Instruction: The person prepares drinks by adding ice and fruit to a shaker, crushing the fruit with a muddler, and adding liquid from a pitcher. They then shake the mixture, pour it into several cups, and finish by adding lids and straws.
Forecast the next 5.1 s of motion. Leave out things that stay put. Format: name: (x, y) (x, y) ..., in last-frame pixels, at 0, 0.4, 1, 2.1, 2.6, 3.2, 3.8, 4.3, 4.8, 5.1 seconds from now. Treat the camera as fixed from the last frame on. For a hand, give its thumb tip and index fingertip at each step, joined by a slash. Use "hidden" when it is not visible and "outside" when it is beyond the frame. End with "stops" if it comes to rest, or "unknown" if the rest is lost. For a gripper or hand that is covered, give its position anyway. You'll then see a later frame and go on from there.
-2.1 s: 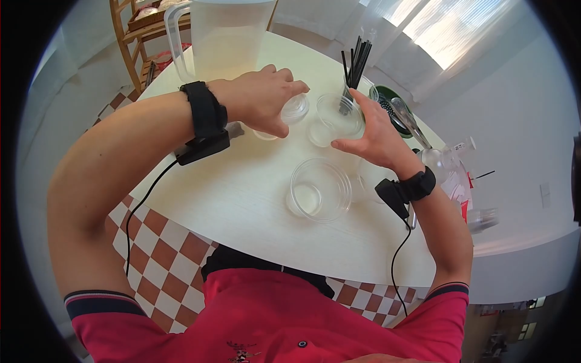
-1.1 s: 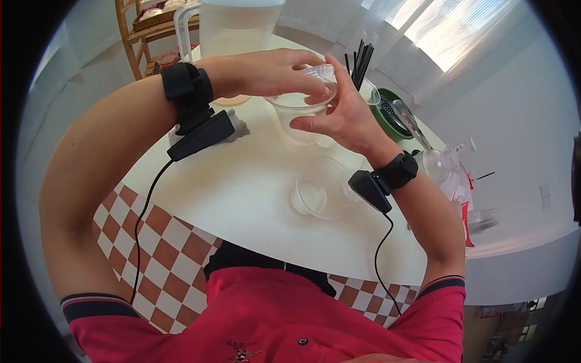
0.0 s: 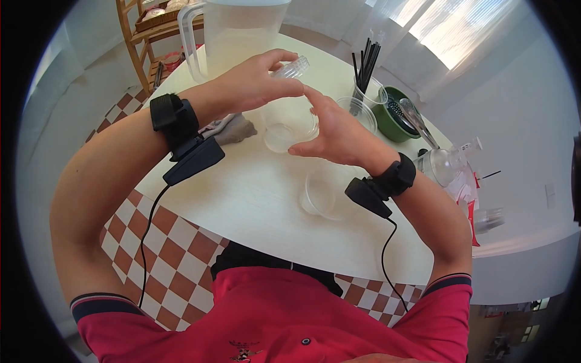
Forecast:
clear plastic cup lid: (290, 70) (328, 170) (432, 244) (427, 241) stops
clear plastic cup: (383, 179) (383, 179) (383, 179) (383, 179) (386, 183) (352, 170) (397, 170) (389, 183) stops
left hand: (299, 89)/(290, 60) (369, 210)/(364, 142) (344, 308)/(370, 258) (299, 227)/(296, 176) (324, 220)/(318, 164) (323, 218)/(319, 162) (317, 219)/(315, 163) (287, 151)/(254, 91) (290, 146)/(263, 91) (283, 166)/(282, 97)
right hand: (294, 151)/(305, 88) (363, 191)/(394, 130) (436, 262)/(443, 257) (381, 211)/(407, 183) (382, 211)/(406, 190) (373, 194)/(378, 194) (391, 200)/(402, 190) (391, 221)/(413, 181) (365, 146)/(370, 122) (356, 138)/(365, 132)

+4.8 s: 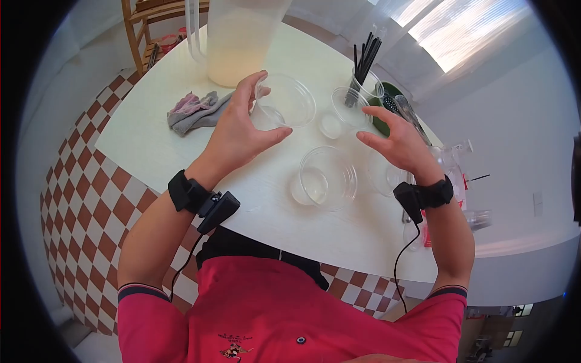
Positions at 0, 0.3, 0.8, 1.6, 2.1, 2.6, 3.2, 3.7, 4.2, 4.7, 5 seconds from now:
clear plastic cup: (280, 104) (288, 120) (307, 148) (315, 146) (317, 147) (290, 110) (293, 109) stops
clear plastic cup: (344, 113) (343, 112) (379, 129) (362, 149) (363, 147) (357, 116) (343, 116) stops
left hand: (287, 131)/(264, 73) (280, 149)/(286, 79) (284, 152)/(336, 113) (304, 154)/(348, 127) (303, 156)/(347, 129) (290, 138)/(293, 69) (285, 131)/(287, 72) outside outside outside outside
right hand: (361, 137)/(367, 113) (352, 129)/(362, 123) (396, 161)/(402, 151) (382, 179)/(386, 178) (377, 184)/(377, 175) (376, 145)/(381, 134) (357, 139)/(363, 118) outside outside outside outside

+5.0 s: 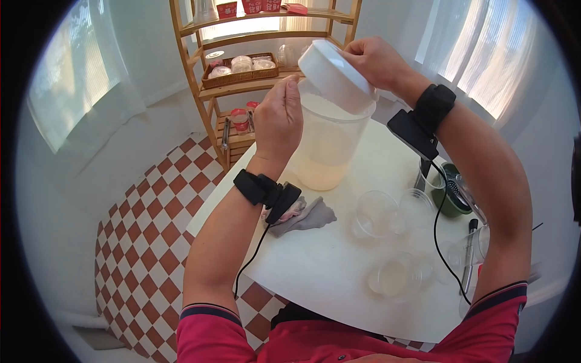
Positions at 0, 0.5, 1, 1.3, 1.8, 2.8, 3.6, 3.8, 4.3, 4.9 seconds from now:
clear plastic cup: (394, 276) (394, 276) (394, 276) (394, 276) (394, 276) (383, 265) (321, 76) (319, 70) (327, 50) (346, 62)
white pitcher lid: (336, 74) (349, 65) (367, 66) (441, 102) (490, 281) (450, 308) (448, 297) stops
left hand: (293, 82)/(296, 79) (294, 83)/(299, 83) (295, 85)/(300, 87) (297, 85)/(303, 86) (309, 124)/(303, 97) (380, 293)/(367, 237) (334, 99)/(291, 53) (327, 98)/(288, 43) (308, 78)/(343, 26) (316, 72)/(373, 50)
right hand: (330, 60)/(345, 69) (353, 52)/(348, 58) (377, 56)/(364, 61) (472, 82)/(448, 75) (493, 265)/(483, 257) (441, 266)/(432, 259) (453, 278)/(447, 271) (449, 276)/(443, 270) (442, 275)/(435, 268) (433, 275)/(426, 267)

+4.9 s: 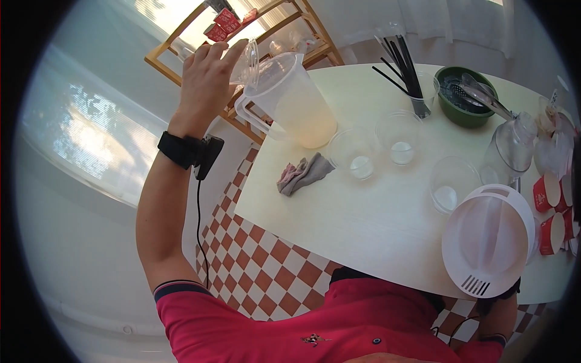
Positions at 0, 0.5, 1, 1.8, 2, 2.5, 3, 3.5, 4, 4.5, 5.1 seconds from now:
clear plastic cup: (230, 64) (231, 66) (236, 69) (233, 73) (210, 67) (377, 203) (386, 215) (380, 214) stops
white pitcher lid: (488, 240) (487, 240) (487, 241) (487, 242) (485, 246) (491, 248) (511, 226) (275, 50) (257, 59) (264, 81) (259, 85)
left hand: (228, 78)/(243, 39) (229, 81)/(244, 45) (234, 81)/(250, 48) (241, 89)/(239, 50) (240, 85)/(206, 55) (388, 233)/(368, 179) (394, 242)/(379, 187) (388, 240)/(363, 183) stops
right hand: (460, 207)/(453, 197) (455, 207)/(449, 196) (452, 207)/(446, 196) (447, 207)/(442, 194) (450, 205)/(445, 191) (474, 204)/(470, 189) (491, 199)/(488, 175) (262, 38)/(259, 33) (247, 60)/(244, 51) (252, 81)/(257, 78) (249, 81)/(255, 70)

